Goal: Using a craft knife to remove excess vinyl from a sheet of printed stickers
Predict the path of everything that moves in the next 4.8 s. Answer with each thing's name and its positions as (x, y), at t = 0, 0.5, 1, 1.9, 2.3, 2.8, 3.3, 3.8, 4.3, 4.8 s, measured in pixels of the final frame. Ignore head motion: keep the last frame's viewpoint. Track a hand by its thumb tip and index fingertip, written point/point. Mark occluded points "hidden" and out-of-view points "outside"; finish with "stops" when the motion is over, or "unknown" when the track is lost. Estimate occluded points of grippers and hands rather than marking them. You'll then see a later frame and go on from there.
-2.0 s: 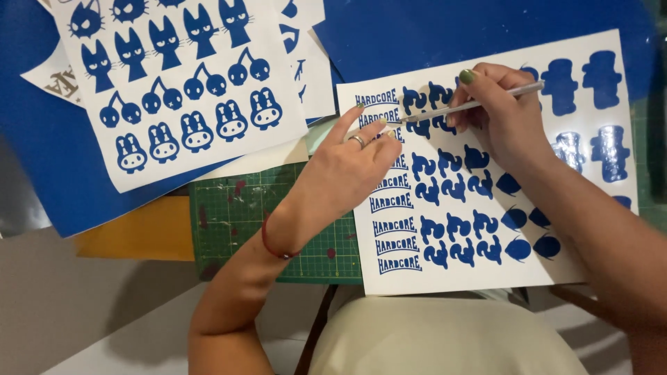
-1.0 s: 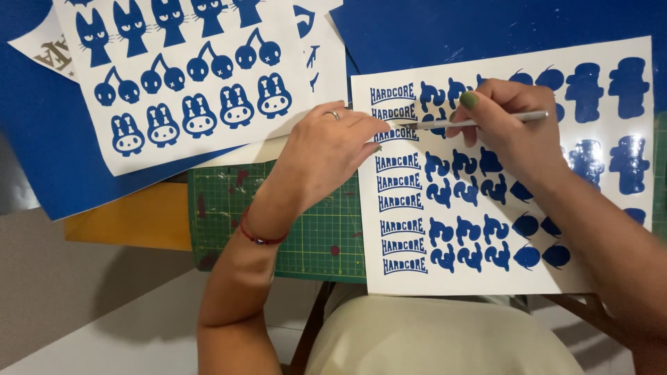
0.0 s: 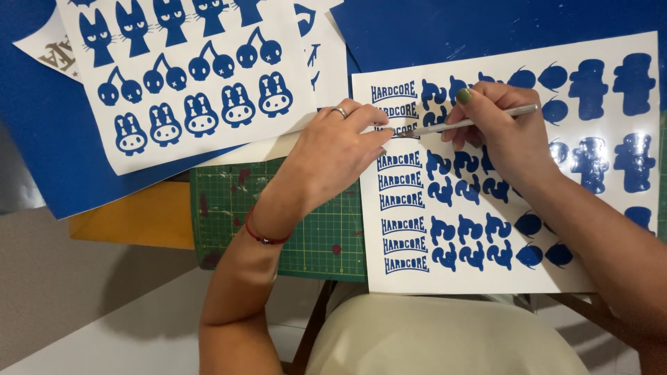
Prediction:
silver craft knife: (464, 123) (465, 121) (462, 124) (456, 123) (456, 123) (456, 122) (456, 126) (450, 127) stops
left hand: (377, 143)/(381, 137) (381, 145)/(390, 133) (386, 133)/(381, 129) (378, 135)/(378, 133) (380, 139)/(376, 141) (378, 138)/(384, 129) (370, 127)/(367, 126) (370, 140)/(375, 133) (377, 144)/(374, 143) (368, 142)/(375, 139)
right hand: (460, 90)/(445, 119) (461, 90)/(445, 119) (457, 100)/(447, 127) (452, 95)/(439, 123) (451, 96)/(439, 123) (454, 94)/(442, 122) (452, 102)/(438, 128) (446, 101)/(432, 126) (445, 101)/(431, 127) (448, 100)/(438, 129)

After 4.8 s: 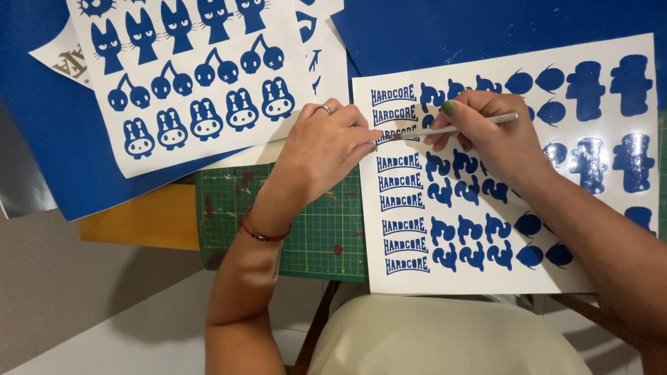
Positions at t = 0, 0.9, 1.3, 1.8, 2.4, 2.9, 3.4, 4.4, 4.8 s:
silver craft knife: (448, 129) (449, 129) (447, 129) (448, 129) (451, 127) (456, 126) (469, 97) (451, 151) (453, 149)
left hand: (368, 145)/(375, 142) (368, 147)/(376, 144) (368, 148)/(376, 147) (367, 142)/(374, 138) (368, 137)/(376, 130) (382, 138)/(384, 130) (367, 155)/(368, 165) (354, 176)/(360, 165) (360, 180)/(355, 180)
right hand: (446, 103)/(437, 132) (446, 104)/(437, 130) (445, 106)/(434, 132) (447, 104)/(436, 131) (453, 103)/(440, 130) (455, 99)/(440, 128) (463, 97)/(455, 93) (435, 135)/(429, 153) (437, 126)/(435, 154)

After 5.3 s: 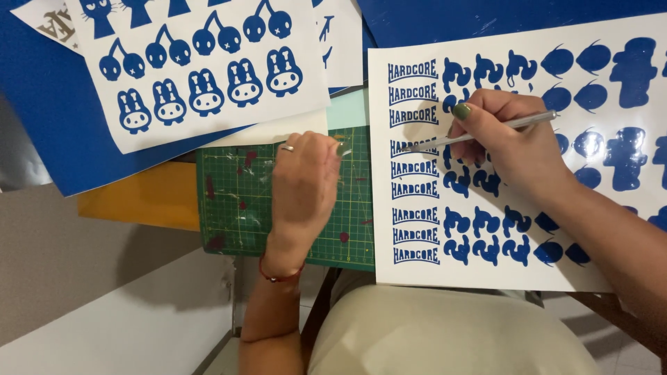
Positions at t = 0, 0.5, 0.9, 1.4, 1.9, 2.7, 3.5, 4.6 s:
left hand: (336, 145)/(331, 160) (362, 178)/(323, 196) (409, 219)/(406, 185) (299, 172)/(311, 172) (310, 171)/(314, 172) (334, 171)/(310, 185) (312, 182)/(328, 187) (382, 167)/(392, 150)

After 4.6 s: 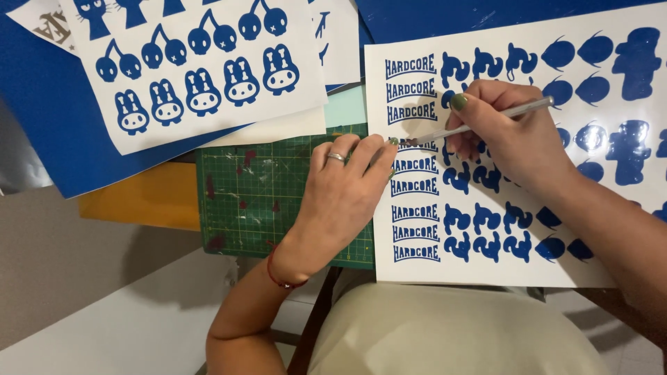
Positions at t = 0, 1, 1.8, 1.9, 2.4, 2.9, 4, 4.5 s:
silver craft knife: (472, 126) (474, 125) (474, 125) (475, 125) (489, 123) (483, 120) (488, 121) (480, 113)
left hand: (381, 163)/(391, 146) (390, 162)/(388, 157) (385, 162)/(388, 143) (385, 161)/(388, 143) (398, 154)/(388, 160) (397, 153)/(393, 143) (403, 160)/(399, 148) (377, 165)/(376, 172)
right hand: (454, 97)/(447, 130) (457, 97)/(447, 130) (459, 98)/(450, 129) (460, 97)/(451, 129) (476, 90)/(466, 127) (468, 89)/(462, 127) (469, 91)/(464, 130) (477, 97)/(463, 114)

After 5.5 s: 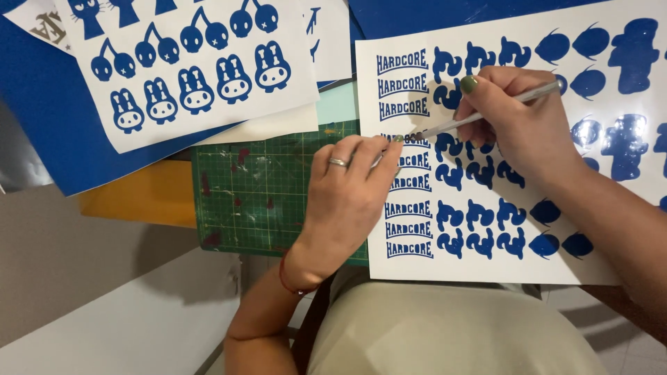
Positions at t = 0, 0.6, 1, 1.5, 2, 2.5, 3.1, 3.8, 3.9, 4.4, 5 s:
right hand: (466, 79)/(453, 118) (468, 76)/(453, 116) (471, 74)/(456, 116) (466, 76)/(450, 114) (468, 75)/(453, 114) (468, 77)/(455, 115) (465, 78)/(453, 114) (463, 84)/(448, 118) (462, 84)/(448, 118) (465, 81)/(453, 115) (454, 97)/(450, 120)

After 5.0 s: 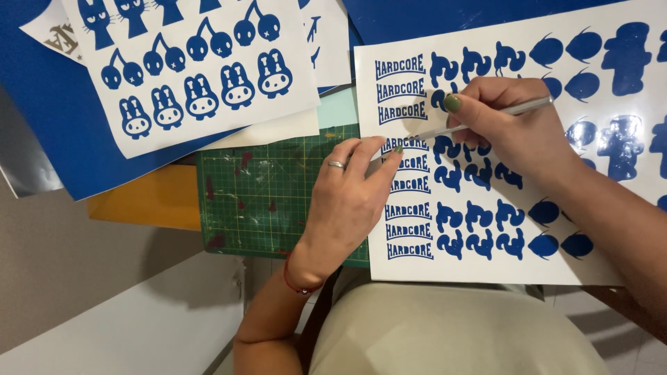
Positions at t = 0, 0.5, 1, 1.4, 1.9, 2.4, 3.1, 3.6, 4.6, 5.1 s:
right hand: (451, 101)/(447, 123) (449, 101)/(446, 125) (450, 101)/(445, 123) (450, 102)/(445, 124) (449, 103)/(446, 125) (449, 106)/(444, 126) (460, 90)/(457, 125) (454, 98)/(450, 126) stops

